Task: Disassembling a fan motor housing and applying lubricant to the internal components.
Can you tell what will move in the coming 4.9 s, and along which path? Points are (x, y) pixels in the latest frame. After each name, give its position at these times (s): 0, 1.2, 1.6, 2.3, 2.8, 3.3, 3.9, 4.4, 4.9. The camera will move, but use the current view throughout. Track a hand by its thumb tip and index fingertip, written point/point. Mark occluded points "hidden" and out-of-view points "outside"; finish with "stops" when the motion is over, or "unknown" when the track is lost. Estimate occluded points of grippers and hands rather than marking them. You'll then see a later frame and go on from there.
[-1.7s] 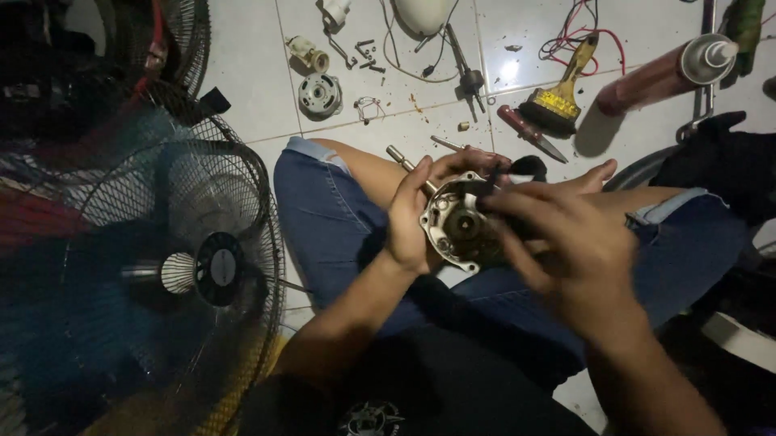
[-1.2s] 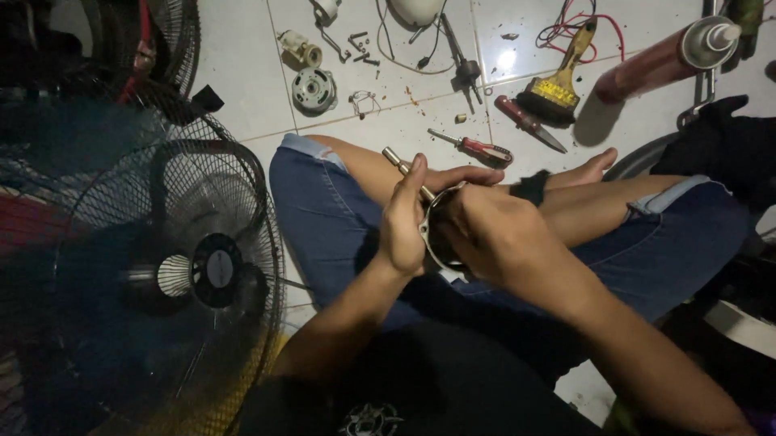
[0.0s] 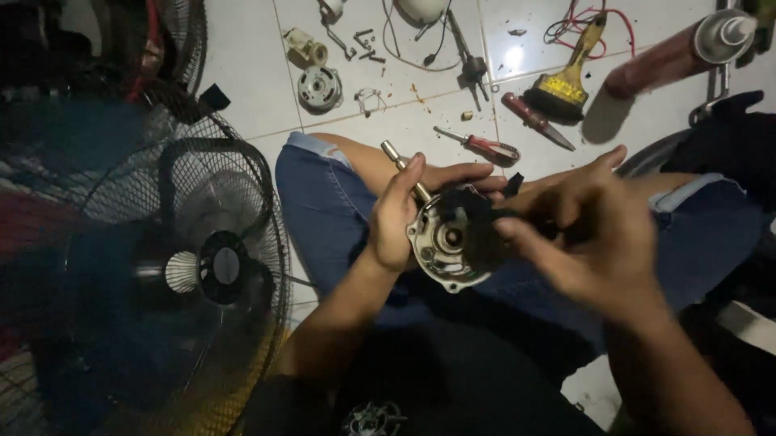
round metal motor housing with rod: (453, 237) (442, 242) (441, 254) (446, 258) (452, 267) stops
red spray can with straw: (677, 59) (677, 59) (662, 67) (621, 176) (563, 327) (538, 327) (533, 331) (529, 326) (525, 332)
black cloth rag: (487, 228) (516, 164) stops
left hand: (414, 158)/(490, 170) (411, 142)/(492, 170) (407, 145)/(494, 178) (415, 147)/(497, 184) (416, 151)/(503, 192) (416, 154)/(507, 195) (411, 153)/(501, 190) stops
right hand: (508, 226)/(565, 219) (660, 67)/(640, 87) (669, 59)/(691, 50) unknown

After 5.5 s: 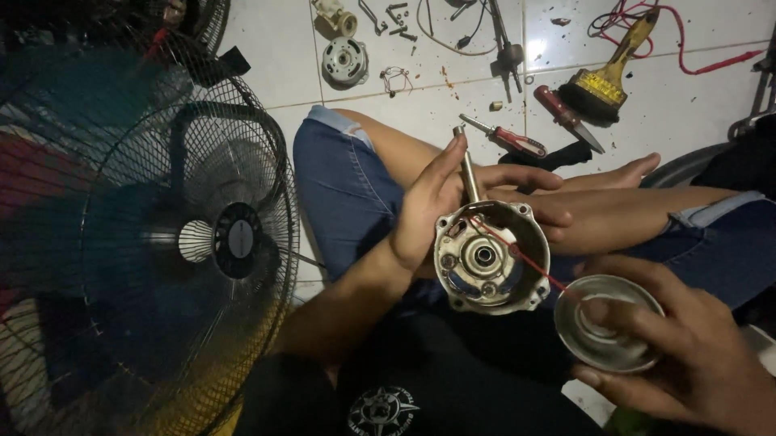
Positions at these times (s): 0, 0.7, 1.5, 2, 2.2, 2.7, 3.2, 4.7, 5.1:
round metal motor housing with rod: (490, 257) (490, 257) (490, 256) (488, 256) (489, 258) (484, 259) (480, 258) (480, 251) (479, 245)
red spray can with straw: (609, 322) (611, 318) (617, 318) (617, 324) (608, 338) (590, 347) (576, 341) (564, 352) (555, 371)
left hand: (458, 137)/(554, 179) (457, 137)/(554, 181) (453, 140)/(551, 179) (447, 141)/(548, 177) (447, 142)/(551, 180) (445, 143)/(546, 189) (441, 143)/(543, 187) (437, 142)/(535, 180) (430, 138)/(534, 176)
right hand: (586, 381)/(587, 311) (587, 377)/(591, 308) (591, 373)/(597, 303) (593, 381)/(598, 312) (583, 398)/(586, 331) (570, 406)/(568, 335) (555, 396)/(555, 324) (540, 403)/(540, 351) (534, 417)/(535, 367)

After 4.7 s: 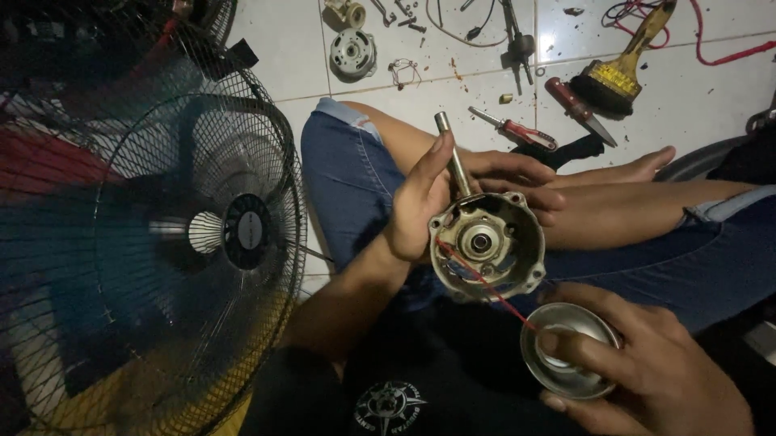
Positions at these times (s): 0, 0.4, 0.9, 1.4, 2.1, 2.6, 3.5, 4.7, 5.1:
red spray can with straw: (571, 349) (561, 368) (565, 368) (566, 358) (566, 348) (564, 339) (584, 316) (613, 312) (618, 316)
left hand: (442, 134)/(543, 173) (434, 130)/(542, 169) (435, 132)/(540, 171) (432, 131)/(540, 172) (430, 131)/(535, 163) (432, 127)/(531, 162) (433, 126)/(533, 162) (428, 137)/(530, 161) (431, 141)/(530, 171)
right hand: (546, 400)/(547, 348) (539, 414)/(541, 364) (545, 412)/(551, 367) (544, 410)/(543, 359) (543, 397)/(540, 344) (540, 390)/(540, 327) (555, 365)/(569, 294) (580, 368)/(600, 293) (589, 371)/(603, 298)

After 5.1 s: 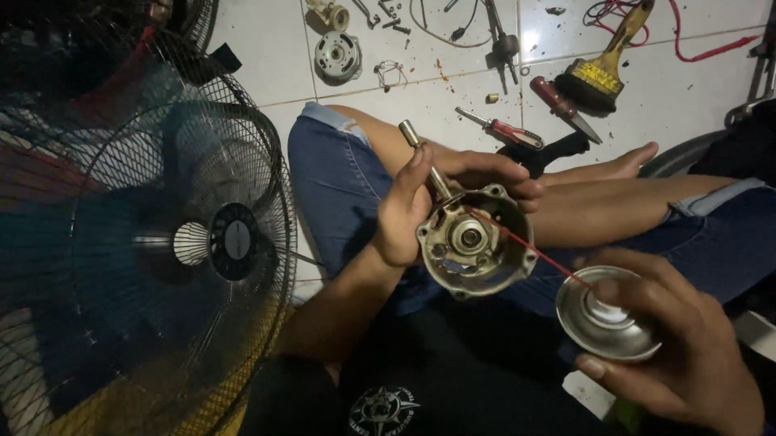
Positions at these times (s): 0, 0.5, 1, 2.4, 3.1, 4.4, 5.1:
round metal motor housing with rod: (474, 241) (473, 243) (471, 218) (473, 236) (474, 238) (470, 236) (467, 236)
red spray can with straw: (609, 312) (643, 316) (616, 309) (597, 291) (600, 287) (588, 295) (582, 308)
left hand: (421, 144)/(519, 173) (417, 146)/(519, 176) (411, 132)/(499, 142) (421, 133)/(515, 165) (422, 135)/(516, 169) (417, 133)/(514, 169) (414, 134)/(511, 172)
right hand: (582, 368)/(594, 296) (615, 369)/(628, 289) (583, 361)/(606, 279) (567, 338)/(593, 251) (571, 336)/(591, 258) (558, 339)/(582, 262) (557, 359)/(570, 287)

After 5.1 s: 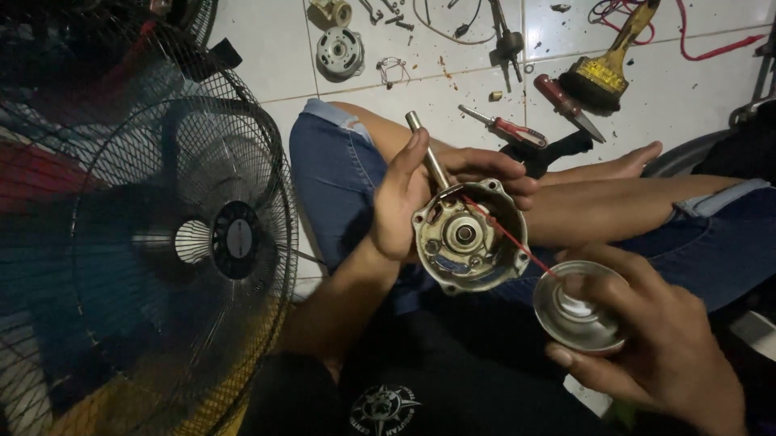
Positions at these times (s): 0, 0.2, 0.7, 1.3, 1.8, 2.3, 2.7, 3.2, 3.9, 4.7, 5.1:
round metal motor housing with rod: (469, 235) (467, 237) (467, 232) (466, 230) (465, 231) (461, 230) (470, 222) (501, 125) (487, 86) (492, 82) (488, 94)
red spray can with straw: (583, 306) (580, 312) (569, 344) (563, 352) (578, 348) (585, 340) (583, 328) (771, 148) (749, 76) (735, 73) (735, 73)
left hand: (415, 131)/(515, 169) (413, 133)/(515, 171) (410, 138)/(510, 165) (409, 139)/(509, 162) (406, 139)/(505, 163) (405, 138)/(504, 161) (413, 126)/(512, 153) (453, 49)/(535, 62) (444, 51)/(491, 44) (449, 35)/(514, 25) (450, 48)/(496, 55)
right hand: (557, 358)/(571, 286) (551, 362)/(568, 288) (546, 395)/(552, 320) (537, 401)/(540, 344) (557, 396)/(555, 330) (564, 390)/(562, 316) (563, 378)/(567, 306) (764, 155)/outside (770, 54)/outside (629, 154)/(642, 149) (565, 172)/(569, 165)

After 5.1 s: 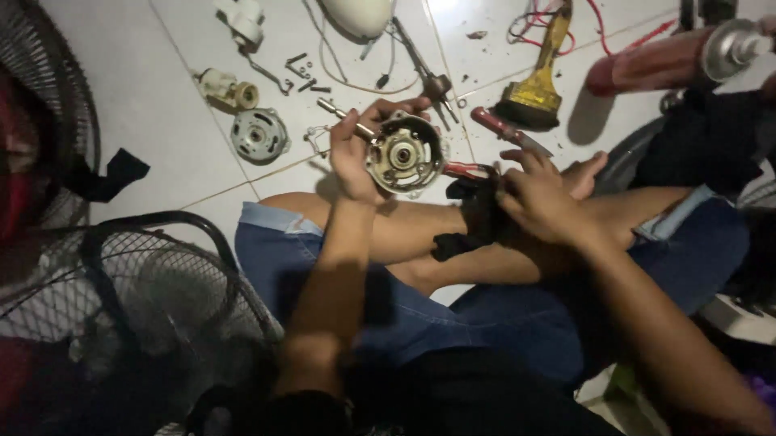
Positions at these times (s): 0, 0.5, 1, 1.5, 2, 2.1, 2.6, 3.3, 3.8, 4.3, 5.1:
black cloth rag: (480, 213) (383, 139) (388, 126) (378, 151) (412, 110) (394, 141) (386, 126) (401, 138) (393, 151) (394, 152) (391, 136)
left hand: (349, 113)/(402, 110) (349, 101)/(412, 99) (344, 104)/(406, 93) (361, 106)/(420, 104) (360, 109)/(418, 109) (355, 107)/(417, 106) (362, 106)/(420, 112) (367, 102)/(427, 113) (366, 101)/(424, 113) (357, 102)/(417, 114) (351, 107)/(409, 116)
right hand: (503, 199)/(506, 183) (410, 143)/(399, 122) (406, 132)/(414, 119) (406, 147)/(402, 138) (416, 178)/(409, 168) (427, 154)/(425, 144) (401, 149)/(394, 145) (413, 157)/(411, 143) (396, 155)/(395, 146) (413, 170)/(406, 163) (409, 171)/(392, 148)

